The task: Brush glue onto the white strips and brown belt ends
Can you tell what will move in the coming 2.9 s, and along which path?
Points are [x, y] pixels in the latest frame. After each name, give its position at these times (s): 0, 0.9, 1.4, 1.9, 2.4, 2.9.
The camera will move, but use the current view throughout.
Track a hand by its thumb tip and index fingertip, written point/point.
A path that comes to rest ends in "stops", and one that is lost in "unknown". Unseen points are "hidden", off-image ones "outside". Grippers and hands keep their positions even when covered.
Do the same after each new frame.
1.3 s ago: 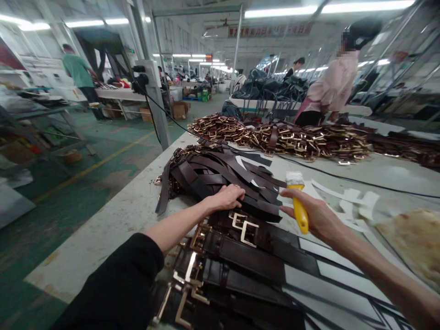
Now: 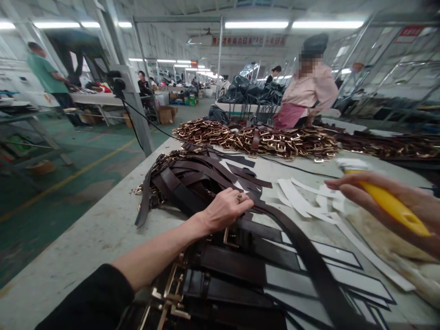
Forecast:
yellow-handled glue brush: hidden outside outside outside [382, 232] [335, 218]
brown belt with gold buckle: [289, 229] [412, 150] [330, 236] [305, 249] [300, 253] [300, 253]
left hand: [244, 204]/[248, 205] [206, 154]/[209, 149] [339, 260]/[355, 229] [284, 249]/[278, 239] [290, 219]/[290, 215] [281, 197]/[290, 191]

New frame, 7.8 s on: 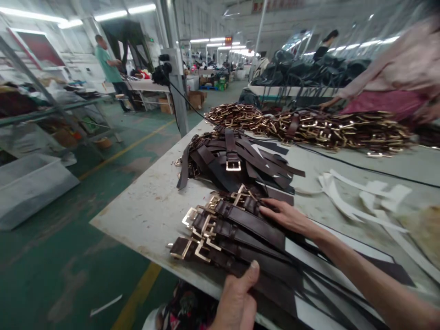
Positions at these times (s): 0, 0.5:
bunch of brown belts with white strips: [278, 257] [263, 253]
right hand: [261, 208]/[257, 205] [270, 211]/[269, 204]

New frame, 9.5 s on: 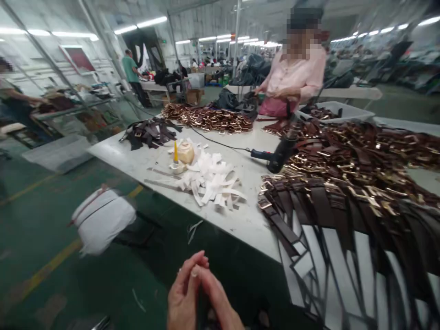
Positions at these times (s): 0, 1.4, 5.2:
left hand: [189, 269]/[189, 257] [36, 197]/[39, 201] [116, 157]/[121, 154]
right hand: [200, 327]/[199, 272] [128, 195]/[134, 187] [141, 172]/[144, 169]

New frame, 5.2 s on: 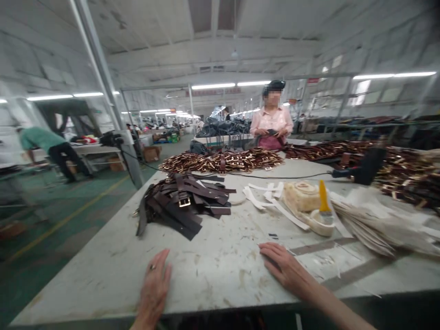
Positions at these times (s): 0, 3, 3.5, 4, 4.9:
yellow-handled glue brush: [323, 201] [323, 201] [321, 194] [344, 202] [347, 239]
white strip: hidden [218, 200] [216, 201] [223, 194] [263, 204]
left hand: [166, 265]/[167, 252] [220, 211]/[225, 201] [236, 213]/[239, 208] [233, 205]/[237, 208] [263, 226]/[261, 216]
right hand: [267, 261]/[259, 253] [280, 178]/[280, 177] [315, 196]/[324, 200] [329, 202]/[335, 210] [348, 239]/[330, 230]

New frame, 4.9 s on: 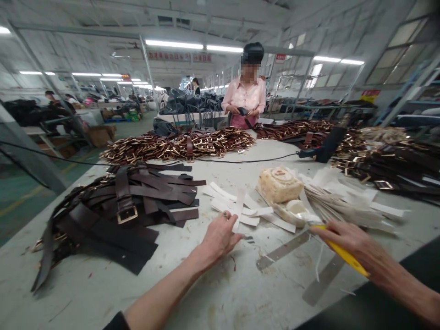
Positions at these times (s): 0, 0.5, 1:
white strip: [239, 207] [240, 219] [265, 293]
left hand: [239, 236]/[236, 221] [224, 233]/[227, 227] [229, 264]/[233, 262]

